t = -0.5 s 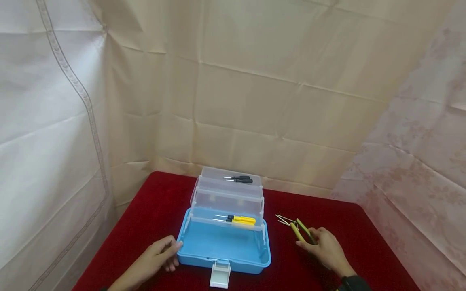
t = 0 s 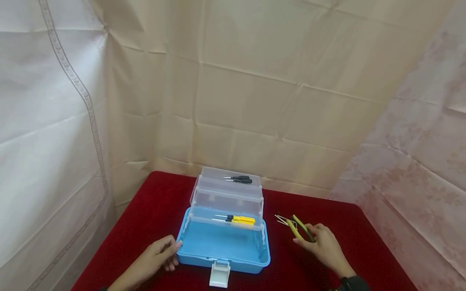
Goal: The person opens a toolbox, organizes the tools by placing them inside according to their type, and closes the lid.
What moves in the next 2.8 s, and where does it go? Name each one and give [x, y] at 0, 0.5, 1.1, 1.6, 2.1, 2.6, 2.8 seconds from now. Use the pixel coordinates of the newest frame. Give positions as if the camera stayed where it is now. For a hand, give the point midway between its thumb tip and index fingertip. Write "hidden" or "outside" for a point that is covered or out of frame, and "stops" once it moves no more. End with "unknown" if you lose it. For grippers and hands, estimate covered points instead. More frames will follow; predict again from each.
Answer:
yellow and green pliers: [304, 233] [302, 231] [297, 230] [293, 229] [285, 228] [275, 229] hidden
right hand: [300, 233] [297, 231] [292, 229] [288, 228] [279, 228] [271, 228] unknown

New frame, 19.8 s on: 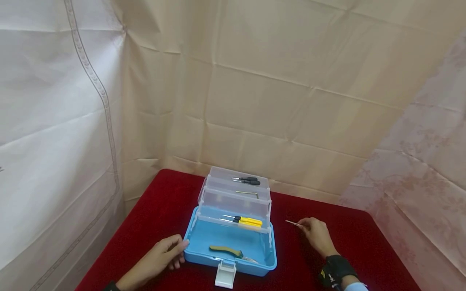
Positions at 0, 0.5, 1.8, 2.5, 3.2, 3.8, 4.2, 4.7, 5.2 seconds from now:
brass hex key: [296, 225] [298, 229] [297, 216] [295, 213] [295, 211] [294, 210] [292, 209] [289, 205] [286, 203]
right hand: [300, 225] [303, 232] [301, 219] [300, 217] [299, 215] [298, 214] [297, 212] [294, 209] [289, 206]

